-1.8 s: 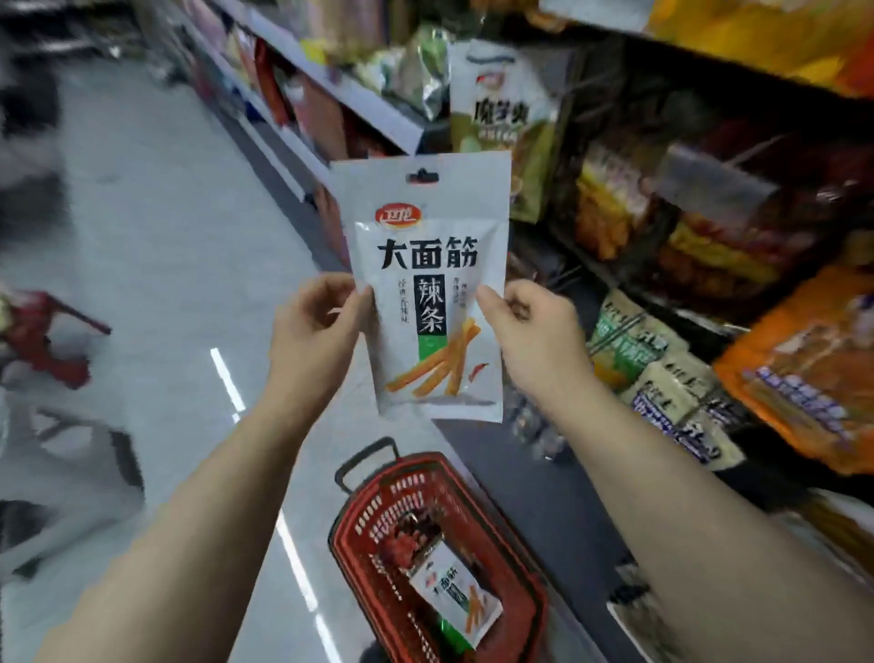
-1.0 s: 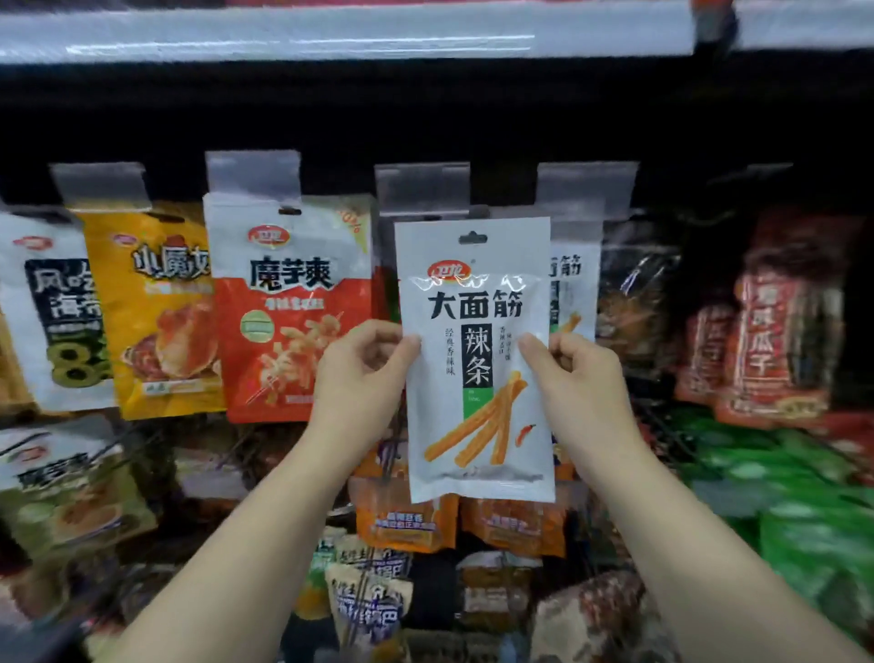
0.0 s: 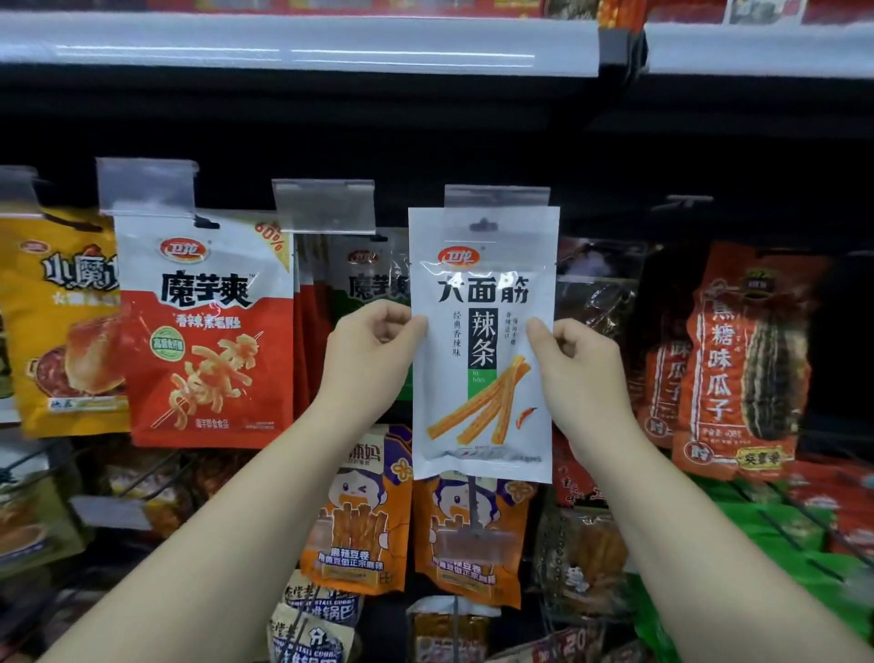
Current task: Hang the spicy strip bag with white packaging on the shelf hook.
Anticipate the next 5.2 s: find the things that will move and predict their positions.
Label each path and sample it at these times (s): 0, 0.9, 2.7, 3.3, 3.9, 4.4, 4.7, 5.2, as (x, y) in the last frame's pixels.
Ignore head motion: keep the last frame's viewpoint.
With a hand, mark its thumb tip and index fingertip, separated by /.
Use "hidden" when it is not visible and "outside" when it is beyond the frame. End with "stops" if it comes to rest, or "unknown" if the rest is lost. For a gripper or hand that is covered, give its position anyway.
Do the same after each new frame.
white spicy strip bag: (482, 343) (440, 341) (440, 341) (440, 341) (440, 341) (440, 341) hidden hidden
white spicy strip bag: hidden hidden outside outside outside (248, 414) (478, 408) (480, 341)
left hand: (421, 313)/(426, 322) (359, 394)/(353, 400) outside outside outside (318, 355)/(321, 376) (454, 355)/(455, 373) (429, 308)/(436, 326)
right hand: (532, 317)/(548, 365) (448, 389)/(456, 382) outside outside outside (420, 373)/(423, 379) (547, 378)/(549, 385) (524, 323)/(526, 329)

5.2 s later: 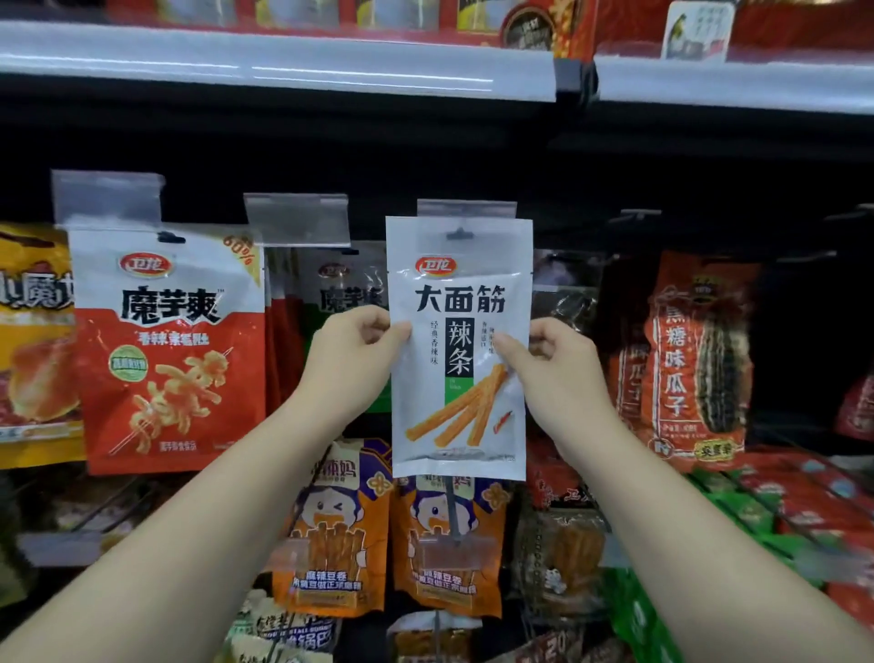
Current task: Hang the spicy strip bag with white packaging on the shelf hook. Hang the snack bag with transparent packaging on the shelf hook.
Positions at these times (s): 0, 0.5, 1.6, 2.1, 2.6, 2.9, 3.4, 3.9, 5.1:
transparent snack bag with red and black top: outside outside outside outside outside outside outside outside (625, 362)
left hand: (404, 319)/(412, 336) (407, 327)/(407, 350) outside outside outside outside outside outside (567, 338)/(563, 335)
right hand: (497, 330)/(499, 336) (492, 340)/(493, 350) outside outside outside outside outside outside (672, 334)/(681, 336)

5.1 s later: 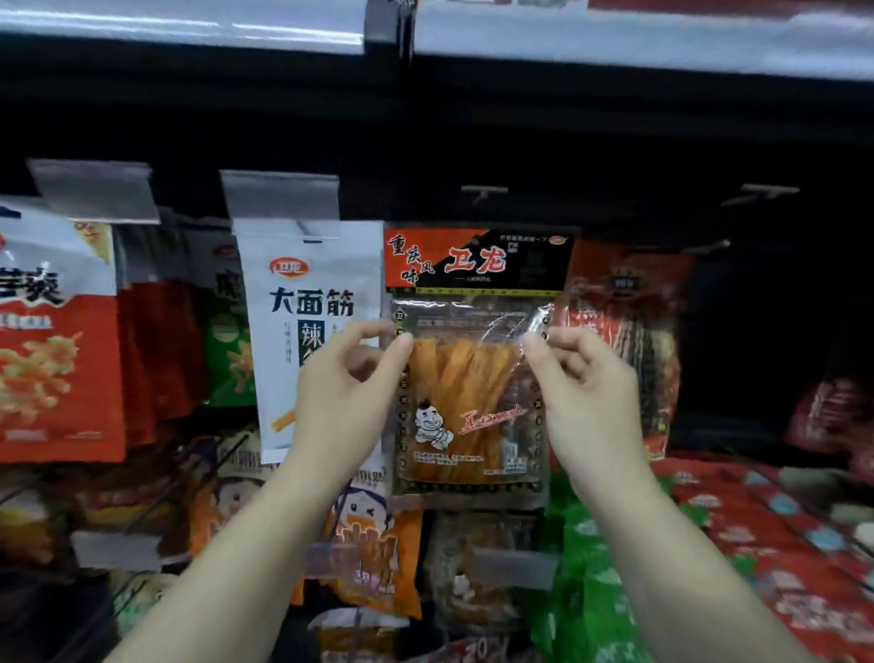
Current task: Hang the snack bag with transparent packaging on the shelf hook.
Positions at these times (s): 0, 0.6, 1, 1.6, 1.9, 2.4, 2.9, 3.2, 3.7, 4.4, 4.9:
transparent snack bag with red and black top: (471, 362) (476, 359) (481, 376) (469, 347) (450, 336) hidden hidden hidden hidden hidden hidden
left hand: (409, 333)/(408, 329) (415, 327)/(387, 255) (411, 326)/(381, 252) (419, 316)/(397, 262) (367, 415)/(374, 384) outside outside outside outside outside outside
right hand: (526, 332)/(532, 335) (530, 307)/(536, 306) (537, 286)/(545, 344) (515, 280)/(515, 315) (459, 382)/(474, 360) outside outside outside outside outside outside

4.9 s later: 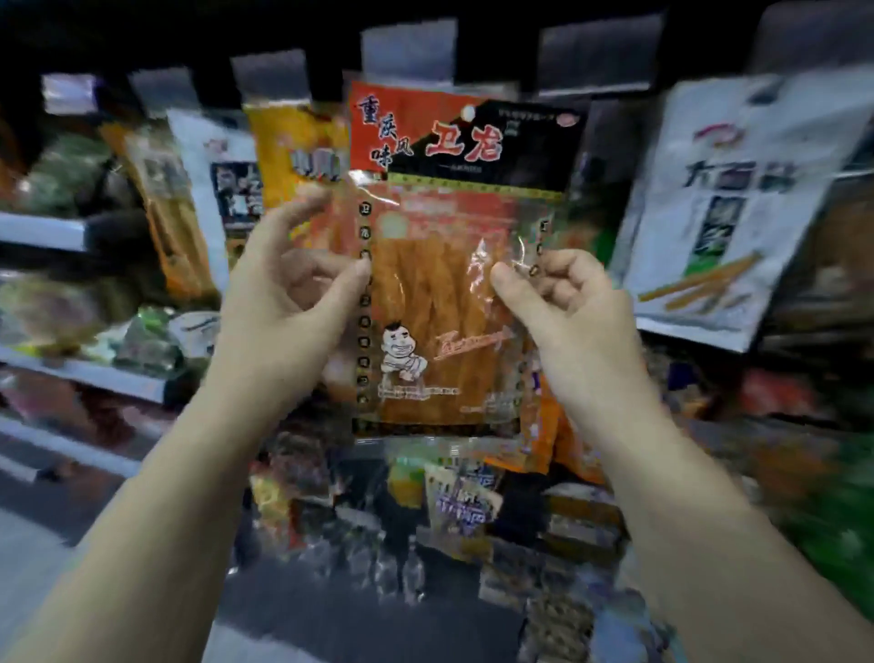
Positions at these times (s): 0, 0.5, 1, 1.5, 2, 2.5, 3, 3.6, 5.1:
transparent snack bag with red and black top: (448, 273) outside outside outside (870, 242) outside stops
transparent snack bag with red and black top: outside outside outside outside outside outside outside outside (239, 642)
left hand: (362, 267)/(338, 197) (872, 218)/outside outside outside (837, 192)/(830, 108) (837, 256)/(799, 241) (411, 614)/(393, 631) outside outside
right hand: (489, 268)/(514, 270) outside outside outside outside outside (497, 544)/(517, 546) outside (263, 619)/(276, 626)

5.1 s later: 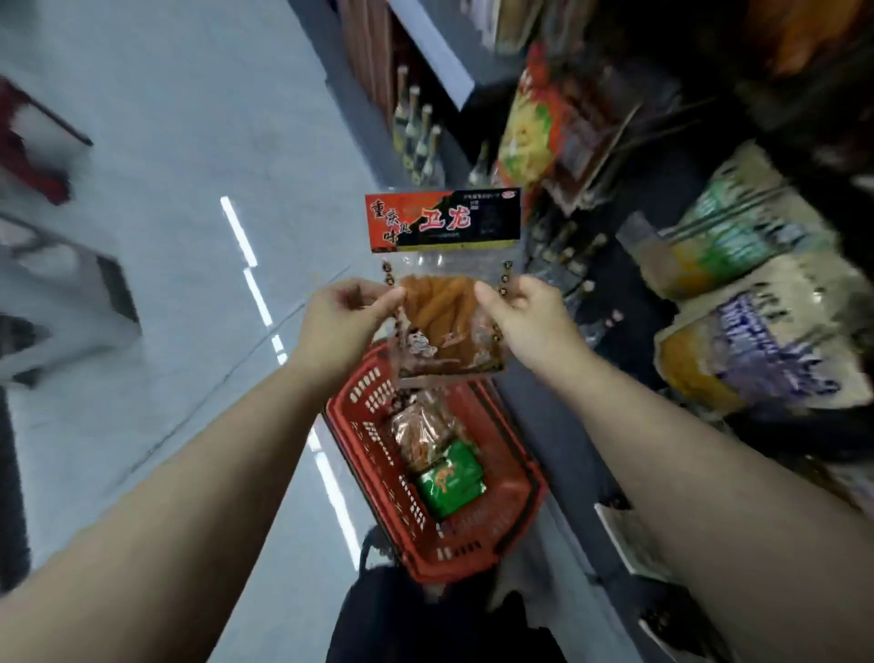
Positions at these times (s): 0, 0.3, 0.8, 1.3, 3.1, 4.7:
transparent snack bag with red and black top: (422, 431) (422, 431) (422, 431) (422, 431) (422, 431) (426, 454)

